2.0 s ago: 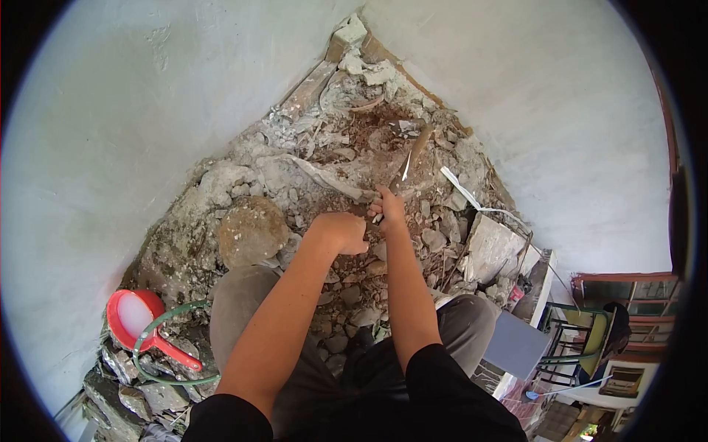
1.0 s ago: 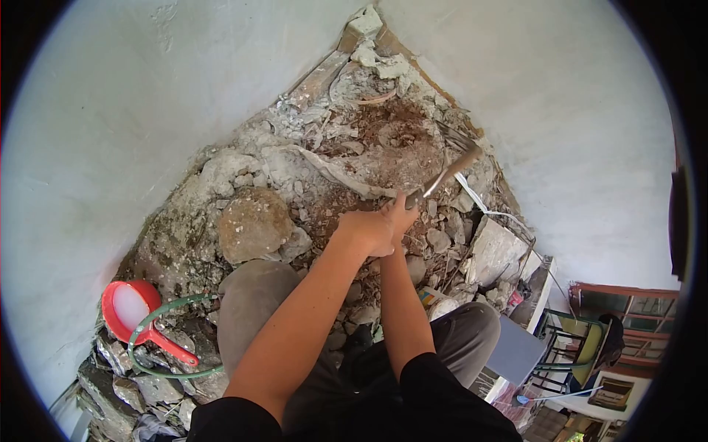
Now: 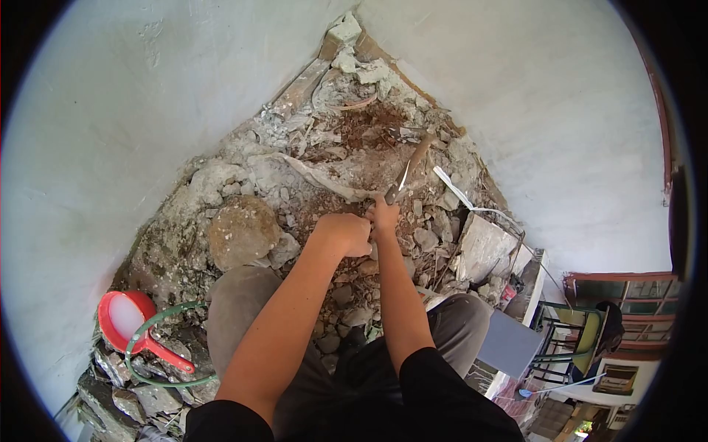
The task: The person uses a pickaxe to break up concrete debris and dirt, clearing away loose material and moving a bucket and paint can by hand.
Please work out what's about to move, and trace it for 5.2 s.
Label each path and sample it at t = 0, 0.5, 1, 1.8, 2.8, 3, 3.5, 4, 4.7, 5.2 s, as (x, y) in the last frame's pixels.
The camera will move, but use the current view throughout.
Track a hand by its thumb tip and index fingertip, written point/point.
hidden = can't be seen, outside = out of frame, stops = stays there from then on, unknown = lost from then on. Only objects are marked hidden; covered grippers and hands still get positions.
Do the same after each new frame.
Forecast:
small pickaxe with wooden handle: (408, 169) (437, 175) (416, 167) (469, 156) (425, 157) (460, 150) (431, 155) (415, 152) (391, 158) (449, 86)
right hand: (377, 193)/(381, 201) (394, 187)/(395, 196) (386, 188)/(384, 194) (428, 163)/(426, 172) (400, 180)/(406, 189) (422, 169)/(424, 179) (409, 178)/(414, 186) (389, 175)/(393, 183) (383, 191)/(387, 197) (419, 113)/(416, 127)

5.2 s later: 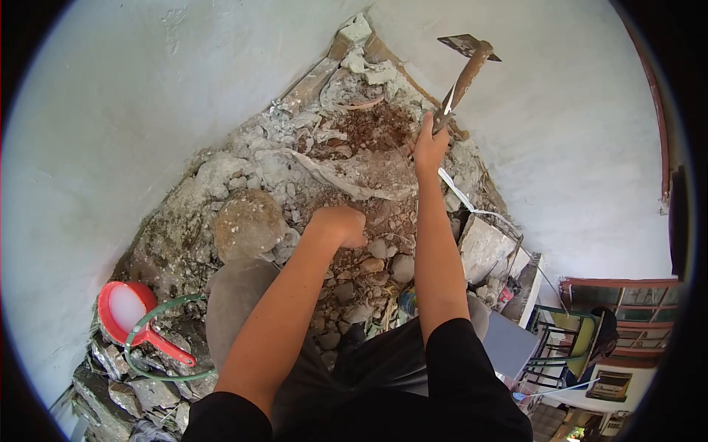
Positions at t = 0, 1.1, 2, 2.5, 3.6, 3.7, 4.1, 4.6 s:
small pickaxe with wooden handle: (458, 91) (380, 143) (356, 151) (390, 153) (408, 138) (409, 149) (428, 122) (393, 131)
right hand: (428, 115)/(425, 129) (381, 169)/(377, 182) (360, 170)/(374, 183) (391, 179)/(392, 201) (407, 160)/(401, 183) (404, 172)/(397, 194) (423, 154)/(412, 174) (394, 159)/(396, 172)

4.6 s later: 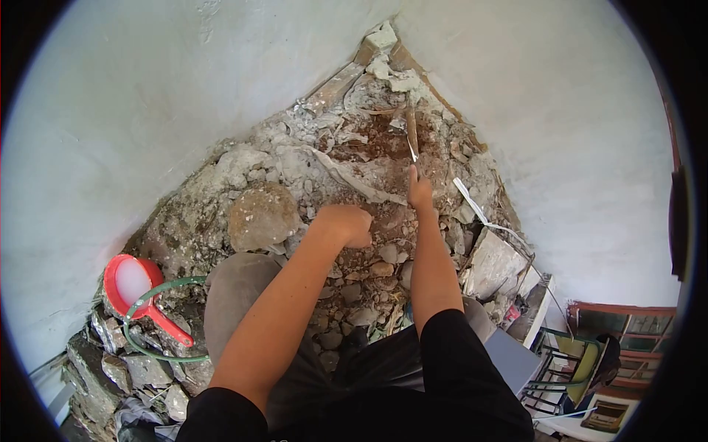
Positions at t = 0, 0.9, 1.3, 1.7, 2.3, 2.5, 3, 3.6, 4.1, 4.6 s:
small pickaxe with wooden handle: (413, 138) (436, 163) (438, 122) (420, 144) (422, 129) (420, 131) (395, 157) (436, 120) (413, 134) (428, 134)
left hand: (367, 241)/(353, 232) (373, 230)/(358, 222) (371, 239)/(365, 230) (369, 241)/(356, 232) (362, 231)/(350, 226) (363, 239)/(351, 232) (358, 234)/(347, 225) (363, 239)/(350, 231) (351, 236)/(340, 229) (373, 230)/(361, 222)
right hand: (411, 165)/(413, 179) (440, 191)/(428, 212) (434, 150)/(433, 157) (414, 169)/(417, 184) (419, 145)/(423, 171) (418, 149)/(421, 176) (390, 183)/(396, 198) (426, 149)/(423, 156) (410, 157)/(413, 175) (430, 165)/(430, 178)

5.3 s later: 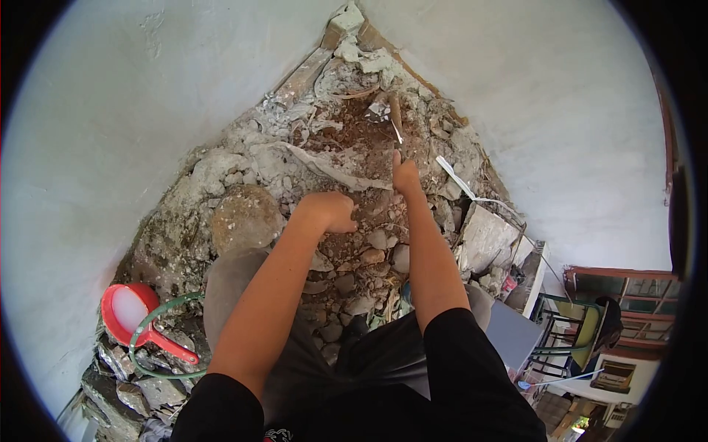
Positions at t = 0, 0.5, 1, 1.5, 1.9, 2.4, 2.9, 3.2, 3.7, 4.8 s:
small pickaxe with wooden handle: (397, 125) (371, 147) (395, 122) (369, 148) (403, 129) (386, 122) (396, 133) (395, 133) (373, 127) (421, 78)
left hand: (352, 226)/(339, 218) (333, 227)/(322, 218) (344, 234)/(330, 224) (338, 234)/(330, 221) (338, 237)/(325, 229) (335, 238)/(325, 229) (339, 237)/(329, 228) (342, 226)/(328, 219) (348, 229)/(334, 223) (336, 225)/(322, 219)
right hand: (396, 150)/(397, 166) (373, 177)/(380, 191) (389, 146)/(389, 166) (371, 180)/(377, 191) (388, 158)/(379, 170) (382, 142)/(392, 153) (392, 158)/(396, 176) (394, 163)/(394, 175) (375, 152)/(386, 163) (416, 113)/(416, 130)

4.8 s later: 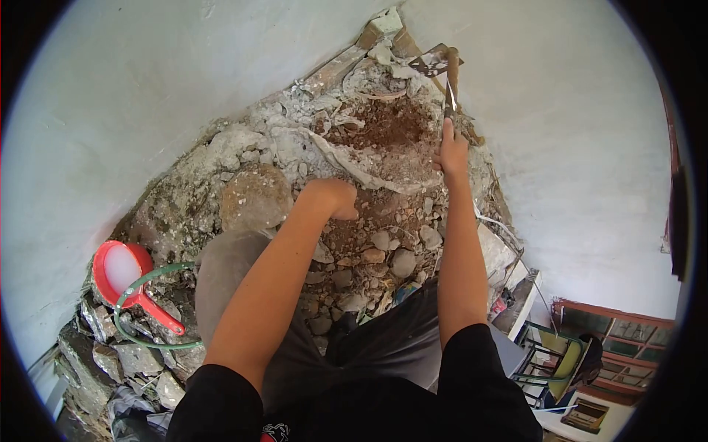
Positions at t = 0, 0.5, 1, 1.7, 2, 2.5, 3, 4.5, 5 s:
small pickaxe with wooden handle: (451, 91) (417, 129) (398, 149) (415, 143) (421, 141) (411, 116) (402, 140) (415, 137) (460, 101)
left hand: (350, 216)/(336, 208) (361, 220)/(346, 212) (356, 221)/(346, 209) (353, 221)/(339, 211) (344, 218)/(337, 206) (355, 214)/(343, 204) (350, 218)/(337, 209) (362, 221)/(348, 213) (359, 217)/(350, 206)
right hand: (442, 123)/(438, 139) (412, 151)/(412, 172) (398, 177)/(405, 190) (405, 172)/(408, 186) (417, 171)/(417, 187) (415, 152)/(417, 163) (403, 169)/(411, 184) (409, 161)/(405, 181) (450, 139)/(445, 160)

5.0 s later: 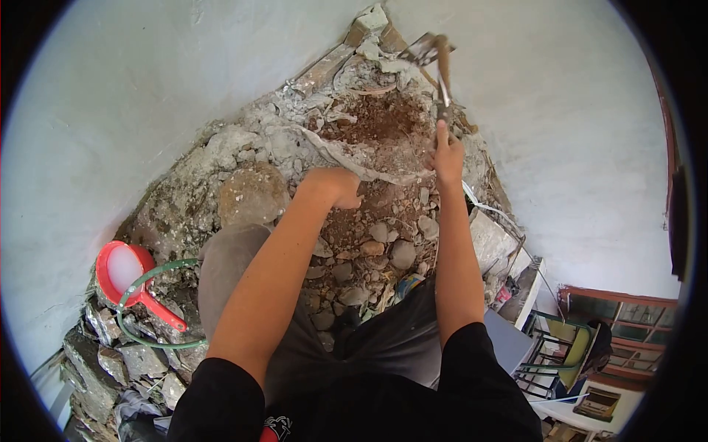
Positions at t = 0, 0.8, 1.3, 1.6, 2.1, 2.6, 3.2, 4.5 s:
small pickaxe with wooden handle: (444, 86) (397, 126) (471, 95) (438, 122) (484, 105) (430, 113) (495, 85) (420, 123)
right hand: (437, 123)/(433, 144) (396, 154)/(398, 175) (452, 125)/(440, 147) (428, 143)/(423, 165) (469, 124)/(451, 137) (424, 134)/(417, 154) (477, 119)/(468, 138) (415, 157)/(407, 176)

